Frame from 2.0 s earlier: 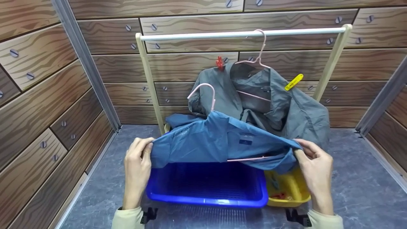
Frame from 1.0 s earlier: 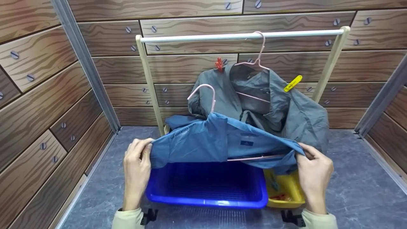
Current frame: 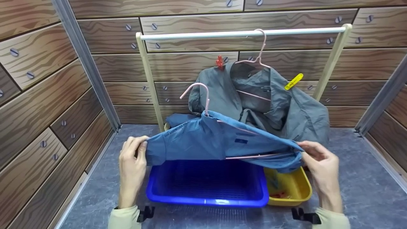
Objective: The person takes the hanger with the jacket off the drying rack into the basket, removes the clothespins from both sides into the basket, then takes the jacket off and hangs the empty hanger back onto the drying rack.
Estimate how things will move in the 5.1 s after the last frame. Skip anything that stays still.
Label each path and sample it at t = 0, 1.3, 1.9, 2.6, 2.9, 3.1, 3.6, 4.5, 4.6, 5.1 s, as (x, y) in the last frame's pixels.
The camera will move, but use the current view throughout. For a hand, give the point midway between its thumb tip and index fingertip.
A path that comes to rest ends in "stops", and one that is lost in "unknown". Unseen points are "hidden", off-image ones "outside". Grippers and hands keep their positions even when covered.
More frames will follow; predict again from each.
pink wire hanger: (212, 135) (211, 137) (211, 136) (211, 136) (210, 136) (210, 137) (209, 135) (206, 134) stops
right hand: (301, 149) (294, 153) (291, 150) (295, 150) (294, 150) (294, 149) (289, 148) stops

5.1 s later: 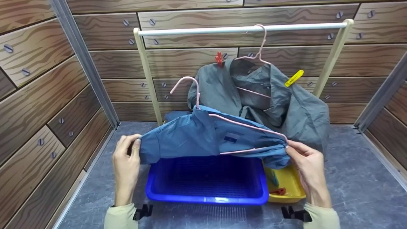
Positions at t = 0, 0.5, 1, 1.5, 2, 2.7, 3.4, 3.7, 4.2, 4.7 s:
blue jacket: (206, 135) (207, 135) (207, 134) (206, 134) (206, 133) (204, 134) (204, 138) (207, 142) (211, 145) (210, 147)
pink wire hanger: (203, 130) (205, 129) (204, 128) (203, 128) (203, 127) (201, 126) (208, 130) (213, 135) (221, 140) (220, 143)
left hand: (149, 140) (149, 140) (149, 140) (149, 140) (149, 140) (148, 140) (153, 140) (158, 141) (167, 142) (189, 141)
right hand: (288, 146) (288, 144) (291, 143) (291, 143) (293, 143) (262, 152) (227, 174) (262, 149) (273, 146) (275, 147)

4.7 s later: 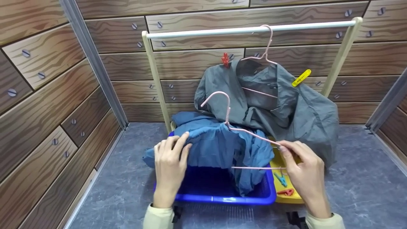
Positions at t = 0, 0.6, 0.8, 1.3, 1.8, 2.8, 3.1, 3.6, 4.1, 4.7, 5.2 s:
pink wire hanger: (227, 143) (237, 144) (242, 143) (241, 144) (239, 145) (250, 142) (246, 144) (255, 143) (261, 145) (264, 145) (266, 142)
left hand: (196, 141) (187, 142) (181, 141) (199, 140) (196, 143) (208, 142) (206, 142) (193, 145) (191, 149) (182, 142) (196, 146)
right hand: (283, 147) (293, 149) (298, 148) (297, 150) (295, 150) (305, 150) (301, 151) (311, 149) (319, 148) (323, 149) (325, 148)

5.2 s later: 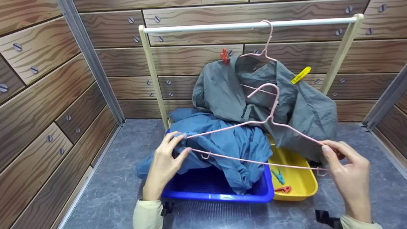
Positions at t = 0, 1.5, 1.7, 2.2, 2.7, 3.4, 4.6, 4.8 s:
pink wire hanger: (265, 140) (266, 129) (264, 128) (262, 128) (258, 130) (255, 134) (249, 135) (246, 131)
left hand: (194, 143) (204, 169) (207, 175) (208, 166) (176, 134) (165, 95) (165, 91) (164, 91)
right hand: (324, 146) (326, 145) (321, 145) (320, 145) (315, 145) (313, 147) (306, 147) (304, 143)

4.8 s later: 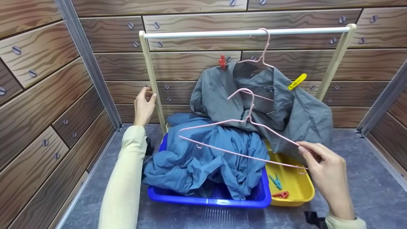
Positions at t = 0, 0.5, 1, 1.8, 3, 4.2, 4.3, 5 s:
pink wire hanger: (244, 136) (242, 113) (235, 100) (220, 74) (206, 79) (209, 83) stops
left hand: (163, 96) (163, 96) (163, 96) (163, 96) (164, 101) (168, 140) (171, 150) (167, 167)
right hand: (301, 148) (300, 122) (290, 104) (267, 82) (250, 92) (260, 139) (260, 144) (257, 151)

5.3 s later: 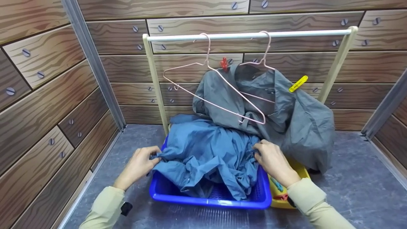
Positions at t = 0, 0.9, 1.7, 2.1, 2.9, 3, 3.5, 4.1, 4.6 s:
left hand: (168, 159) (200, 176) (179, 151) (179, 143) (186, 137) (184, 137) (180, 137) (179, 129) (181, 129)
right hand: (259, 153) (242, 164) (248, 156) (251, 146) (242, 141) (242, 141) (243, 139) (247, 136) (252, 130)

